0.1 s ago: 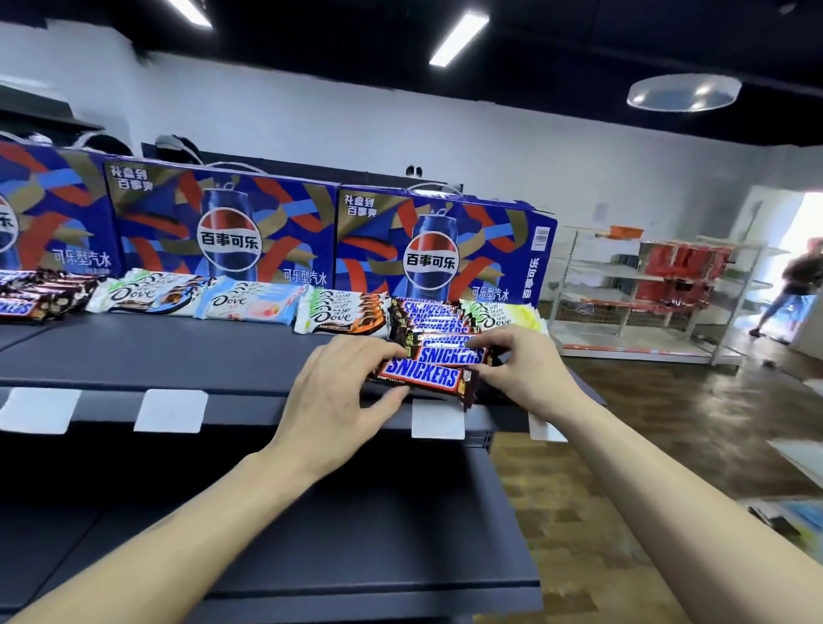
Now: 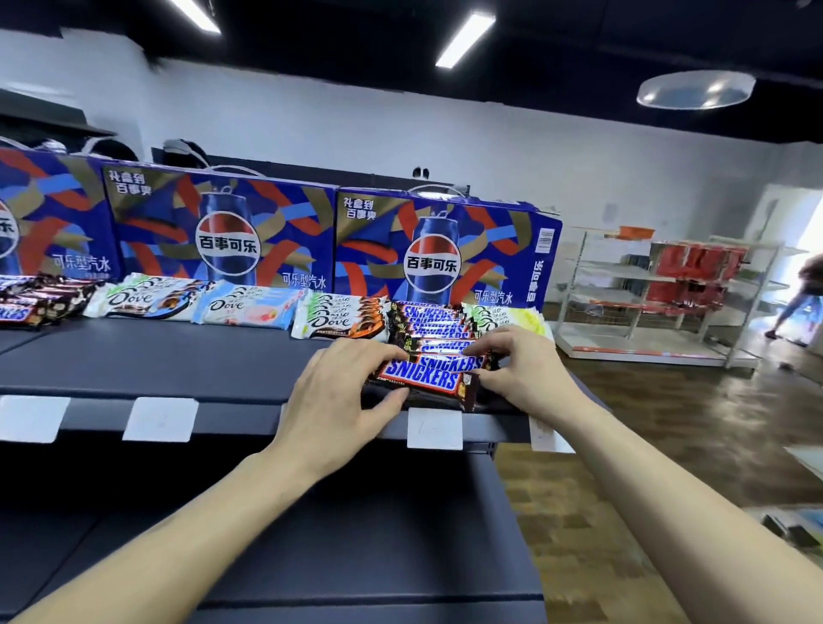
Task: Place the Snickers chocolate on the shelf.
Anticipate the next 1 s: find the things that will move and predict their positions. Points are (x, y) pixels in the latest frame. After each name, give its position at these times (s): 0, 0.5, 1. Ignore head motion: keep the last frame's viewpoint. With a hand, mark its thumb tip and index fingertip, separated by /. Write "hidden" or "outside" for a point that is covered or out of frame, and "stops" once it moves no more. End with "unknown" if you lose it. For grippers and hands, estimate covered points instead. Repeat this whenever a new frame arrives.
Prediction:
Snickers chocolate bar: (423, 376) (441, 376) (441, 372)
left hand: (403, 392)/(404, 356) (429, 386)/(425, 362) (417, 380)/(416, 336)
right hand: (476, 373)/(465, 355) (490, 356)/(471, 345) (513, 352)/(499, 336)

